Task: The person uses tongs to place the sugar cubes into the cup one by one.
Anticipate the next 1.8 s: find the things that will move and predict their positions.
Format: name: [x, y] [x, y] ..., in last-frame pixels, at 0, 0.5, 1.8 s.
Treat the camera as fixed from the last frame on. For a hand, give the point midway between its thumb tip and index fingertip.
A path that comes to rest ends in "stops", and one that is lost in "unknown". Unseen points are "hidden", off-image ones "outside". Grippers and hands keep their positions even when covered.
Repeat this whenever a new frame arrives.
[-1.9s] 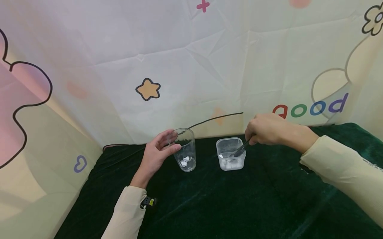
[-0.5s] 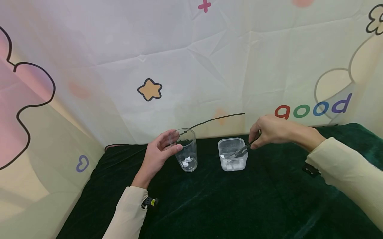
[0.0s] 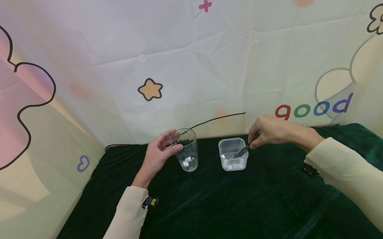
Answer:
black tongs: [246, 147] [246, 145] [249, 128]
white sugar cube: hidden [229, 156] [219, 134]
right hand: [247, 145] [249, 141] [254, 127]

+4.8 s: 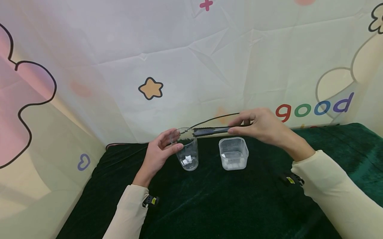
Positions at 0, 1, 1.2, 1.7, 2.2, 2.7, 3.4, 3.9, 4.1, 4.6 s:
black tongs: [221, 130] [252, 132] [254, 134] [252, 138] [246, 143] [244, 145] stops
right hand: [229, 130] [256, 132] [259, 133] [256, 136] [250, 140] [248, 143] [246, 143] stops

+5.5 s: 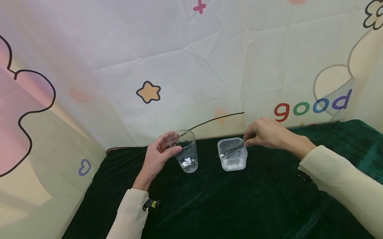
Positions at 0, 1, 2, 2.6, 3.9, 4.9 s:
black tongs: [239, 147] [245, 136] [226, 127] [211, 138] [215, 141] [248, 136]
white sugar cube: [223, 156] [222, 143] [197, 129] [185, 139] hidden hidden
right hand: [242, 143] [251, 135] [234, 127] [221, 137] [228, 141] [256, 132]

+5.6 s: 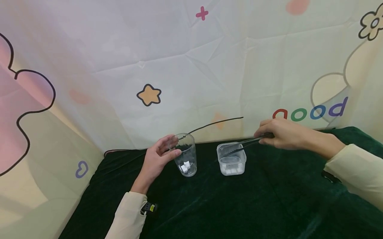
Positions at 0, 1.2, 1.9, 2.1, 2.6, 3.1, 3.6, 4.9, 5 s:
black tongs: [246, 143] [245, 149] [244, 151] [244, 151] [246, 146] [248, 141] [245, 136] [215, 139] [215, 140]
white sugar cube: hidden hidden hidden hidden [224, 157] [221, 150] [213, 140] [183, 141] [183, 141]
right hand: [254, 140] [249, 146] [247, 147] [247, 146] [251, 143] [254, 138] [252, 133] [226, 138] [226, 138]

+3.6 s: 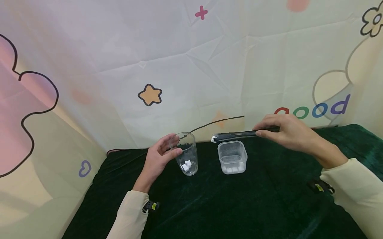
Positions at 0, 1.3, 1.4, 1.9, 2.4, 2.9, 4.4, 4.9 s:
black tongs: [245, 135] [215, 138] [215, 139] [215, 140] [215, 139] [228, 132] [247, 147] [246, 149]
white sugar cube: [214, 139] [184, 140] [184, 141] [184, 141] hidden hidden hidden hidden
right hand: [253, 132] [227, 137] [226, 137] [225, 139] [226, 139] [239, 132] [250, 142] [247, 145]

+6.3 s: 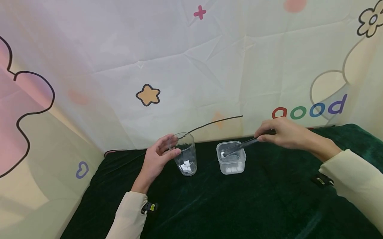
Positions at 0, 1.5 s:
black tongs: [248, 143] [235, 130]
white sugar cube: [223, 155] [202, 135]
right hand: [253, 138] [246, 127]

